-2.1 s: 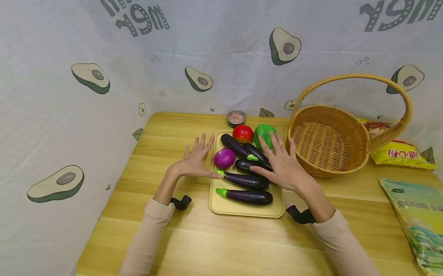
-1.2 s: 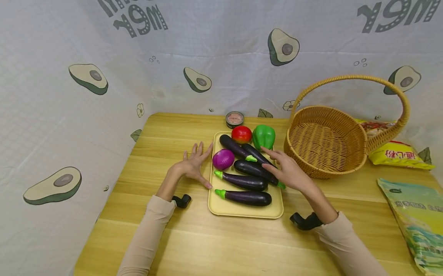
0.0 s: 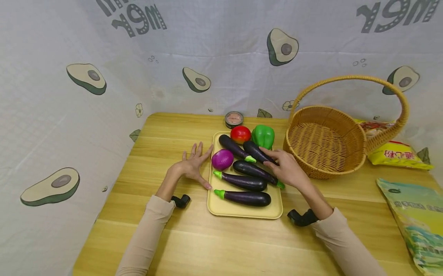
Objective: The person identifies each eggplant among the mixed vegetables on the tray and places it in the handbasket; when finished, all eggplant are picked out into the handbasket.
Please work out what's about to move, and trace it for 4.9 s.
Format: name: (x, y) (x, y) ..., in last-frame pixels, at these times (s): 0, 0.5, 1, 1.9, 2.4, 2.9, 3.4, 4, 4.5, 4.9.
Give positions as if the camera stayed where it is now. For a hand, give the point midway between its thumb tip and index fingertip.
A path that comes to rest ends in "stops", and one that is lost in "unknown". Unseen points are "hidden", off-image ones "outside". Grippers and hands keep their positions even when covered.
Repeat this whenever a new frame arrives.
dark purple eggplant: (260, 154) (288, 138) (328, 132) (325, 130) stops
right hand: (271, 155) (301, 140) (342, 132) (342, 128) unknown

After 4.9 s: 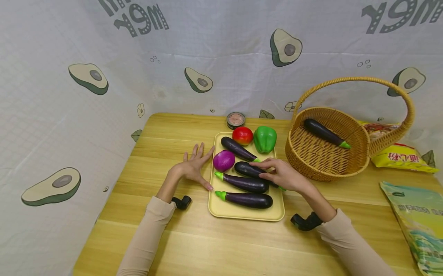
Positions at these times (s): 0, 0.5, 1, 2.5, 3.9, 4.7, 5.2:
dark purple eggplant: (258, 172) (258, 172) (258, 170) (325, 134) (313, 143) stops
right hand: (264, 171) (264, 171) (264, 169) (336, 129) (327, 129) (273, 163) (260, 175)

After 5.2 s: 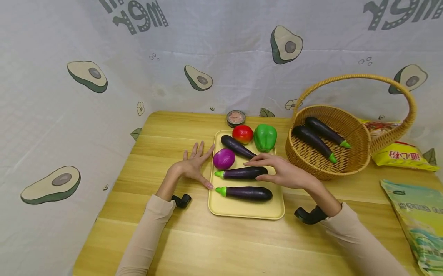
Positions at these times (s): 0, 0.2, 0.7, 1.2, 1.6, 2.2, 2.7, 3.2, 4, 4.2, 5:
dark purple eggplant: (242, 173) (242, 173) (242, 174) (243, 175) (250, 171) (291, 147) (326, 132) (333, 128) (323, 135) stops
right hand: (260, 174) (258, 175) (255, 175) (256, 177) (265, 174) (305, 150) (344, 131) (344, 126) (339, 135) (338, 137) (329, 125)

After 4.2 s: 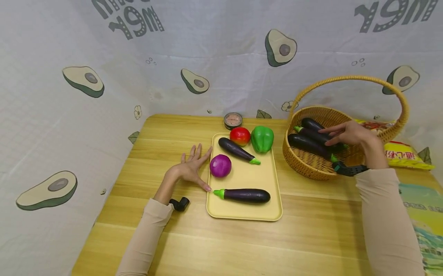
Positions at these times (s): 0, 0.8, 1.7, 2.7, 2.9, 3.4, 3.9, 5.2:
dark purple eggplant: (244, 195) (244, 195) (244, 195) (242, 195) (242, 195) (242, 196) (245, 190) (317, 129)
right hand: (334, 138) (324, 126) (269, 176) (249, 196) (249, 198) (250, 198) (253, 192) (329, 130)

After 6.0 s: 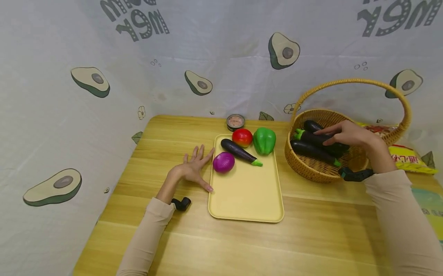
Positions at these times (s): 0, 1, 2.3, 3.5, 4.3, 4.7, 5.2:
right hand: (332, 137) (328, 143) (325, 135) (250, 152) stops

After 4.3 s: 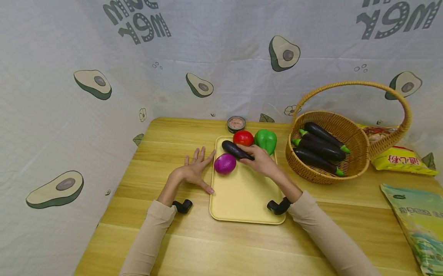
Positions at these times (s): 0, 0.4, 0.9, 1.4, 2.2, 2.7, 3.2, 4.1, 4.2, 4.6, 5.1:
dark purple eggplant: (239, 153) (240, 154) (241, 154) (249, 147) (305, 135) (323, 136) (323, 135) (320, 137) stops
right hand: (247, 152) (247, 153) (248, 154) (261, 147) (320, 133) (337, 134) (336, 132) (330, 134) stops

